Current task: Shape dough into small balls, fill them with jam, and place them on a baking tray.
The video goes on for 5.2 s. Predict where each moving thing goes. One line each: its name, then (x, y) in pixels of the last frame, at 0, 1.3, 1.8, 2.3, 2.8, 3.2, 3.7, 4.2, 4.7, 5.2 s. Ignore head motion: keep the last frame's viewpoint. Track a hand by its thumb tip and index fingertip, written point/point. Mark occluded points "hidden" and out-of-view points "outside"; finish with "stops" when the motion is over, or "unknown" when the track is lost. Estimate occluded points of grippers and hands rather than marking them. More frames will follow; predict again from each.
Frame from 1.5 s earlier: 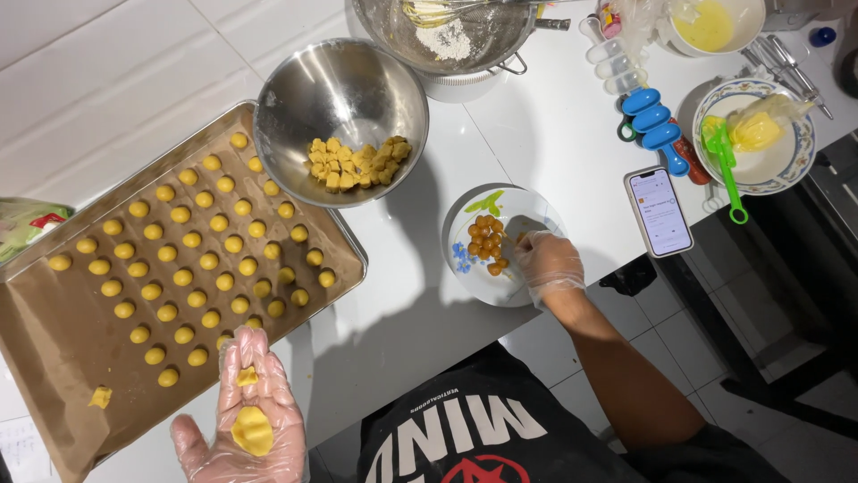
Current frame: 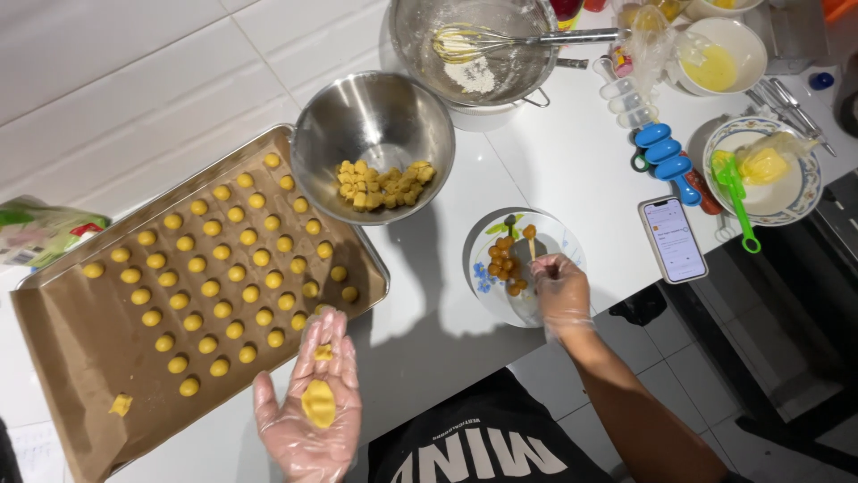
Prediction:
large yellow dough piece: (318, 404) (263, 446) (236, 474) (290, 439) (359, 398) (375, 404) (296, 437) (259, 452) (257, 456) (277, 444)
small yellow dough piece: (323, 352) (280, 406) (253, 428) (302, 391) (370, 358) (384, 358) (399, 358) (372, 414) (338, 432) (238, 458)
orange jam ball: (530, 232) (274, 440) (263, 453) (290, 438) (358, 396) (374, 403) (296, 435) (259, 451) (257, 452) (276, 441)
small wooden stick: (532, 251) hidden hidden (373, 461) (514, 291) stops
left hand: (262, 370)/(319, 320) (219, 376)/(298, 357) (194, 396)/(264, 387) (254, 367)/(296, 357) (294, 334)/(382, 286) (302, 343)/(398, 294) (223, 384)/(319, 332) (203, 388)/(279, 355) (198, 392)/(283, 355) (222, 392)/(278, 352)
right hand: (539, 269)/(530, 271) outside/(278, 459) outside/(258, 470) outside/(337, 452) (482, 298)/(481, 269) (390, 391)/(354, 381) (424, 383)/(405, 352) (378, 424)/(372, 394) (340, 452)/(344, 413) outside/(244, 482)

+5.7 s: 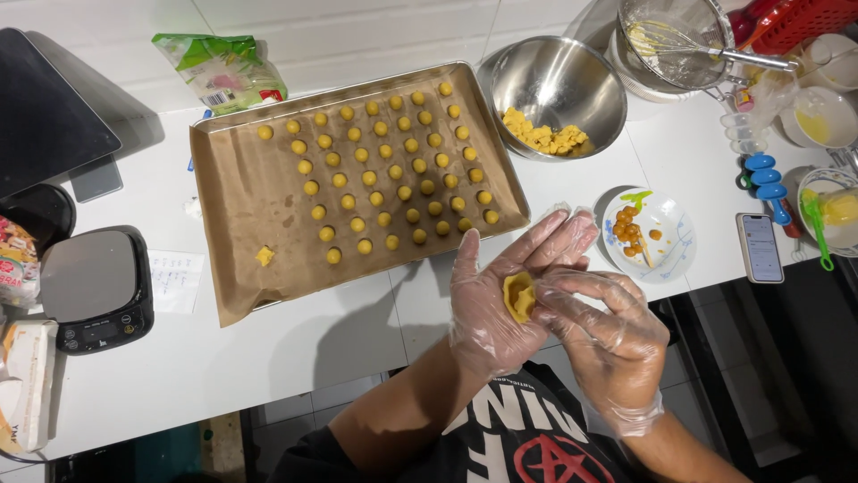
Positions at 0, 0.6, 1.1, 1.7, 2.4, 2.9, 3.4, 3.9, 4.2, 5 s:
large yellow dough piece: (519, 297) (530, 303) (552, 281) (538, 275) (533, 267) (530, 271) (535, 274) (547, 278) (546, 281) (512, 278)
orange jam ball: (517, 297) (529, 301) (554, 276) (534, 269) hidden hidden hidden hidden hidden hidden
left hand: (479, 229)/(566, 213) (479, 242)/(527, 219) (533, 285)/(526, 251) (536, 291)/(529, 260) (532, 281)/(527, 257) (534, 273)/(528, 255) (534, 269)/(532, 256) (541, 287)/(542, 272) (541, 288)/(536, 265) (502, 229)/(551, 217)
right hand: (537, 312)/(543, 299) (526, 321)/(530, 287) (564, 288)/(552, 262) (555, 281)/(538, 261) (534, 286)/(540, 261) (539, 272)/(535, 254) (528, 294)/(547, 262) (541, 293)/(552, 271) (537, 287)/(549, 266) (521, 289)/(520, 276)

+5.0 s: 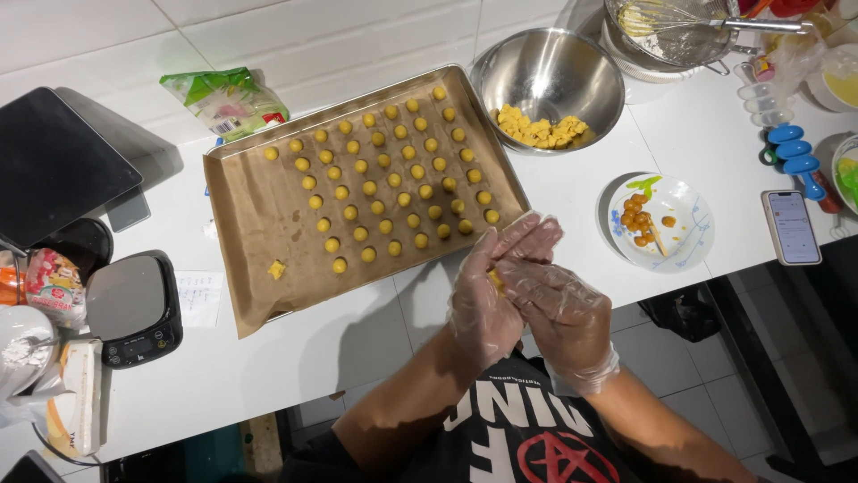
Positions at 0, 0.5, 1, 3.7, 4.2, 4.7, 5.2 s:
large yellow dough piece: (496, 278) (484, 289) (436, 309) hidden hidden hidden hidden
left hand: (483, 229)/(534, 214) (452, 228)/(507, 207) (417, 260)/(468, 239) (369, 296)/(368, 324) (168, 479)/(145, 386) (145, 342)/(241, 306) (130, 384)/(224, 312)
right hand: (505, 288)/(502, 275) (477, 305)/(472, 267) (431, 326)/(428, 323) (408, 411)/(352, 306) outside/(116, 346) (123, 480)/(131, 334) (162, 459)/(157, 312)

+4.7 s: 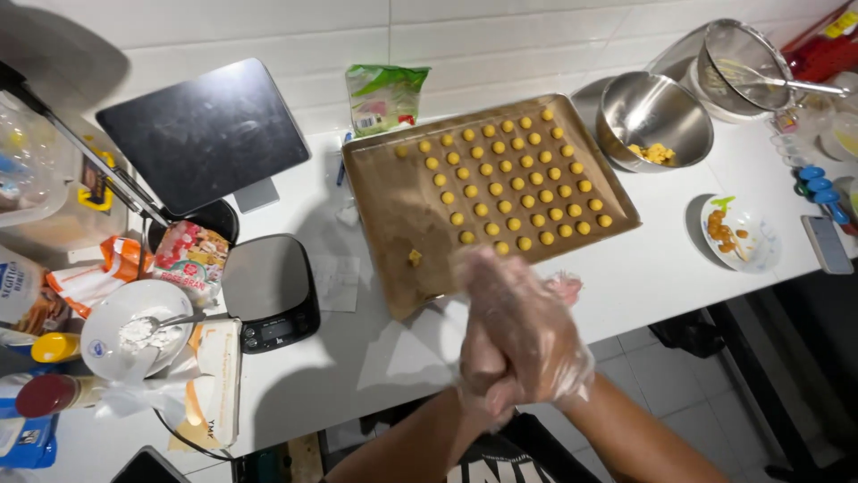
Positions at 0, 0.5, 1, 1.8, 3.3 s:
left hand: (457, 294)/(541, 263) (452, 333)/(504, 273) (431, 311)/(505, 298) (478, 257)/(520, 255) (491, 251)/(532, 228)
right hand: (486, 420)/(477, 278) (472, 413)/(468, 265) (476, 441)/(464, 296) (664, 351)/(600, 249) (504, 306)/(497, 300)

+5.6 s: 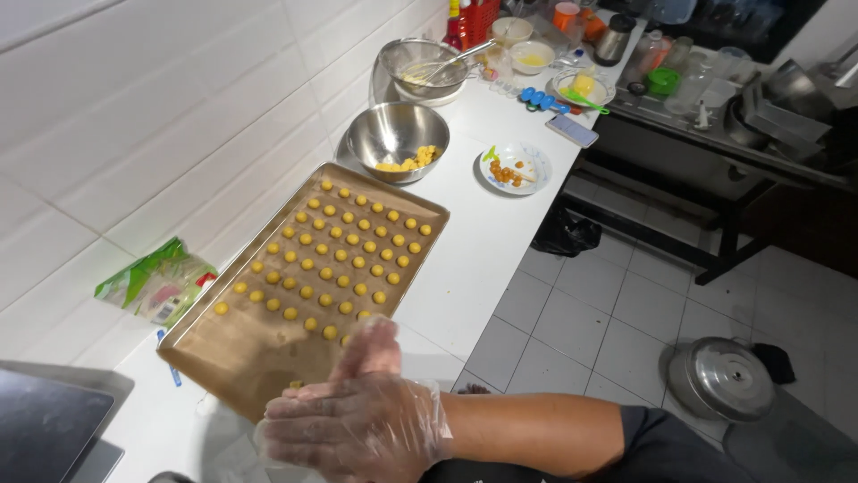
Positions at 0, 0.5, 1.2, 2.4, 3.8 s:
large yellow dough piece: hidden hidden (398, 306) (423, 270) hidden
right hand: (345, 469)/(283, 427) (444, 411)/(346, 329) (459, 257)/(420, 232) (428, 248)/(413, 244) (465, 274)/(365, 266)

